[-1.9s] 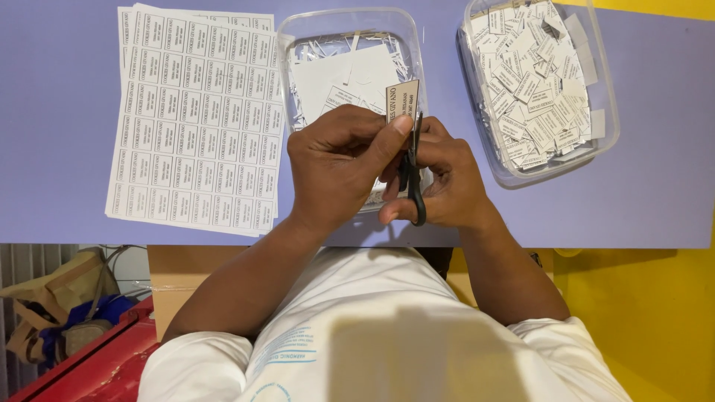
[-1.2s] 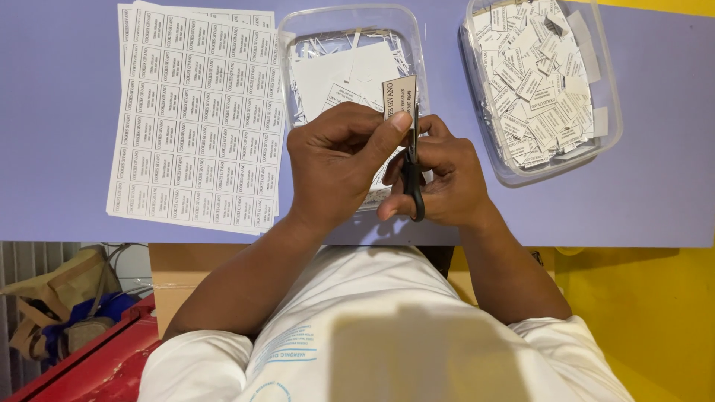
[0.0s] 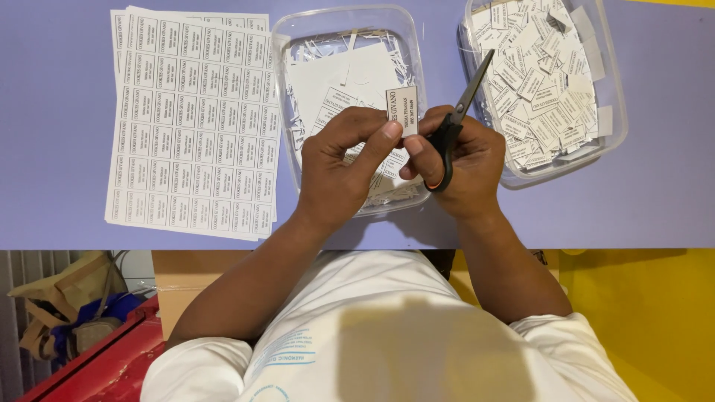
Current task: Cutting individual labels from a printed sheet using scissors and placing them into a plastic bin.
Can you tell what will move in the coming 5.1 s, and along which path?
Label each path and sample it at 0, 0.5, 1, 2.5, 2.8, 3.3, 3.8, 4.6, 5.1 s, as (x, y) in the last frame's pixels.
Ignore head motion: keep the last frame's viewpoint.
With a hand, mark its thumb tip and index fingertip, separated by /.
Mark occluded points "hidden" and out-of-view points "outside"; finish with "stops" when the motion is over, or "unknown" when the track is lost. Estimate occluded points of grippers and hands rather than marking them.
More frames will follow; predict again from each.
black-handled scissors: (452, 123) (463, 111) (413, 163) (421, 149) (464, 121) (432, 149) (416, 169) stops
small printed paper label: (402, 112) (385, 133) (381, 124) (384, 117) (406, 129) (392, 115) (397, 116) (398, 117) (399, 127)
left hand: (392, 129)/(399, 133) (399, 134)/(395, 131) (390, 127)/(377, 108) (382, 104)/(388, 95) (397, 120)/(403, 117) (389, 128)/(380, 118) (395, 127)/(382, 120) (395, 132)/(381, 124) (395, 141)/(383, 134)
right hand: (407, 141)/(417, 141) (410, 133)/(420, 133) (388, 224)/(392, 190) (381, 188)/(393, 174) (415, 137)/(422, 139) (394, 197)/(400, 163) (386, 227)/(395, 199) (383, 221)/(396, 197) (380, 230)/(392, 199)

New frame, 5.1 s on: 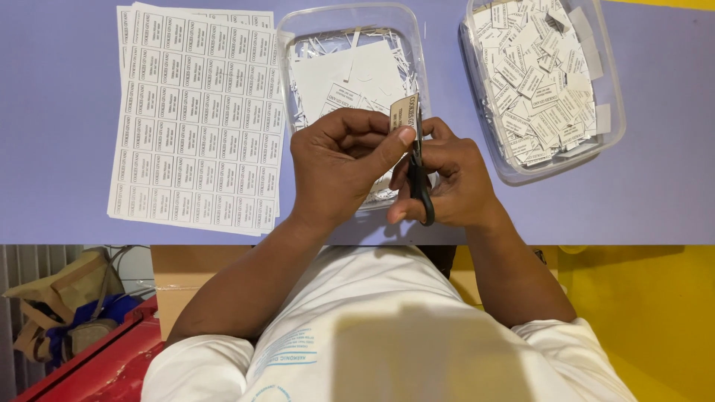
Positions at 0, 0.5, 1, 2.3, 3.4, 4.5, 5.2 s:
black-handled scissors: (418, 164) (410, 159) (448, 116) (441, 108) (584, 78) (469, 133) (458, 116)
small printed paper label: (403, 118) (392, 113) (384, 115) (403, 163) (553, 68) (528, 81) (528, 81)
left hand: (400, 133)/(388, 126) (392, 131)/(378, 125) (374, 121)/(377, 119) (400, 168)/(389, 175) (366, 154)/(368, 151) (401, 128)/(401, 123) (402, 146)/(396, 143)
right hand: (384, 221)/(396, 191) (379, 211)/(394, 186) (402, 137)/(406, 125) (413, 131)/(423, 132) (553, 90)/(556, 92) (438, 130)/(446, 125) (416, 133)/(421, 131)

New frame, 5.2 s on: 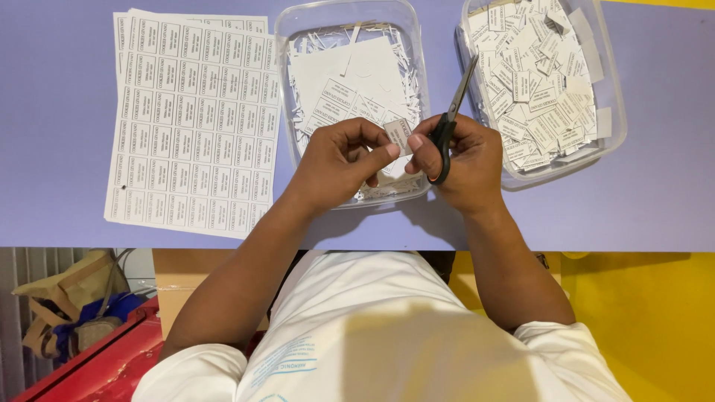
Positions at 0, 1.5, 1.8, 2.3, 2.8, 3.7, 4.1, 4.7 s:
black-handled scissors: (449, 121) (434, 138) (438, 150) (440, 154) (450, 147) (427, 151) (423, 143) (443, 135)
clear plastic bin with paper scraps: (353, 104) (353, 104) (353, 125) (354, 130) stops
small printed paper label: (398, 137) hidden hidden (378, 171) (377, 161) (380, 156) (382, 148) (380, 141)
partly cut piece of label sheet: (351, 108) (351, 108) (366, 140) (371, 139) (347, 110) stops
left hand: (393, 151)/(388, 148) (356, 174)/(358, 155) (361, 164)/(378, 128) (364, 124)/(371, 121) (374, 169)/(381, 149) (377, 159)/(381, 136) (381, 146)/(384, 140) (391, 147)/(388, 136)
right hand: (406, 138)/(412, 136) (417, 150)/(430, 123) (422, 164)/(436, 137) (429, 169)/(433, 135) (425, 156)/(439, 138) (399, 162)/(413, 152) (395, 153)/(405, 142) (404, 141)/(408, 142)

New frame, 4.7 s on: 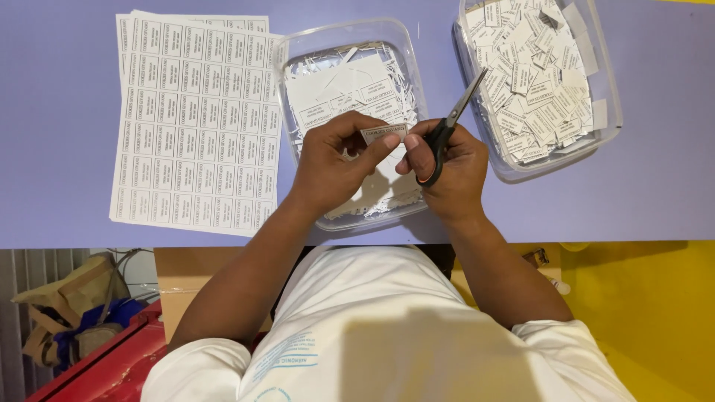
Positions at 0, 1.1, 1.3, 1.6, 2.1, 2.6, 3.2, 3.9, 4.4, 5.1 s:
black-handled scissors: (446, 128) (410, 169) (415, 173) (416, 174) (414, 175) (409, 178) (406, 181) (410, 187) (413, 183) (422, 188)
small printed paper label: (384, 135) (384, 106) (387, 113) (391, 121) (391, 131) (384, 143) (367, 127) (385, 131) (390, 132) (406, 147)
left hand: (396, 141)/(392, 130) (399, 120)/(382, 103) (402, 125)/(382, 105) (404, 131)/(384, 111) (403, 143)/(384, 120) (396, 151)/(380, 128) (371, 127)/(369, 120) (385, 141)/(372, 102) (397, 142)/(375, 102) (412, 153)/(388, 114)
right hand: (408, 136)/(410, 137) (374, 212)/(390, 188) (377, 223)/(393, 194) (375, 227)/(393, 198) (373, 226)/(390, 197) (371, 225)/(391, 202) (374, 228)/(390, 201) (393, 253)/(390, 207) (400, 248)/(393, 206) (403, 250)/(408, 213)

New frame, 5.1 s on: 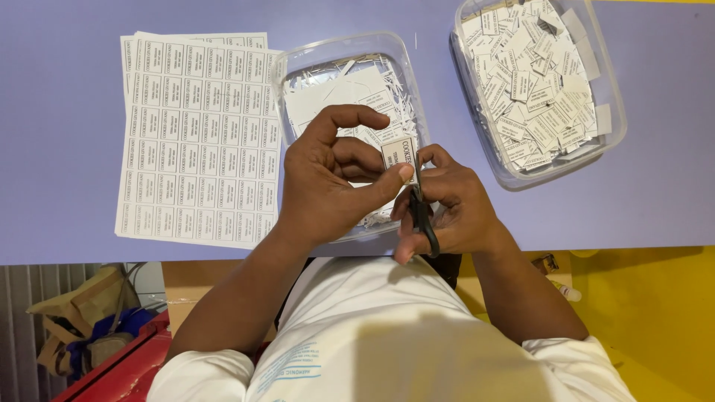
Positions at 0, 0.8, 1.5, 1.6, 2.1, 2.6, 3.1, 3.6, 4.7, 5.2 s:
black-handled scissors: (419, 201) (414, 204) (409, 192) (406, 192) (406, 197) (412, 200) (418, 204) (418, 201) (441, 148) (540, 106)
small printed paper label: (400, 162) (397, 176) (379, 161) (368, 149) (372, 155) (382, 158) (389, 165) (391, 167) (380, 156) (482, 97)
left hand: (406, 168)/(382, 129) (403, 183)/(378, 147) (387, 168)/(373, 150) (377, 156)/(373, 147) (378, 159)/(380, 148) (388, 163)/(387, 150) (392, 168)/(388, 153) (393, 167)/(387, 150) (387, 167)/(386, 159) (353, 130)/(348, 130)
right hand: (401, 264)/(405, 225) (394, 266)/(403, 227) (384, 246)/(392, 215) (383, 247)/(390, 214) (381, 257)/(390, 221) (388, 266)/(389, 218) (391, 268)/(394, 223) (391, 264)/(399, 227) (397, 168)/(403, 156) (498, 105)/(506, 110)

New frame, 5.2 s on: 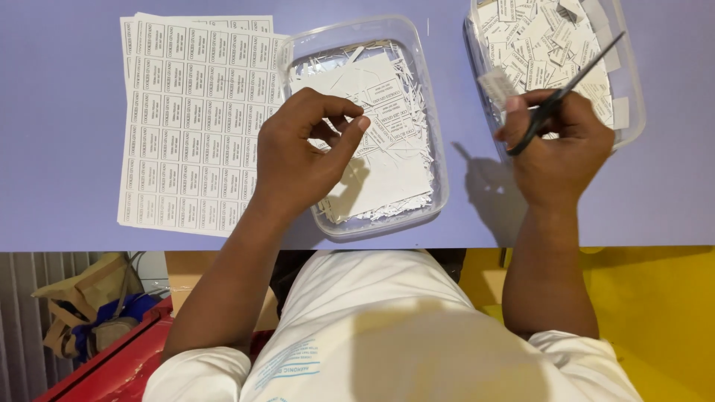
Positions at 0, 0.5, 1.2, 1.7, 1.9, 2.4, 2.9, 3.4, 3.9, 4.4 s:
black-handled scissors: (559, 98) (573, 114) (452, 126) (450, 116) (447, 121) (415, 172) (420, 180) (429, 187) (430, 188) (419, 178)
small printed paper label: hidden hidden (396, 131) (400, 129) (390, 133) (382, 120) (392, 129) (403, 141) (404, 147) (384, 137)
left hand: (362, 120)/(357, 120) (381, 146)/(365, 132) (386, 132)/(384, 119) (379, 117)/(370, 79) (396, 140)/(393, 132) (382, 125)/(375, 130) (389, 132)/(379, 140) (401, 144)/(390, 150) (399, 151)/(387, 156) (402, 139)/(391, 130)
right hand: (514, 96)/(522, 102) (533, 111)/(543, 109) (409, 144)/(419, 123) (409, 136)/(418, 133) (404, 142)/(414, 139) (379, 231)/(392, 191) (386, 242)/(396, 199) (393, 248)/(404, 207) (397, 251)/(407, 210) (386, 230)/(400, 200)

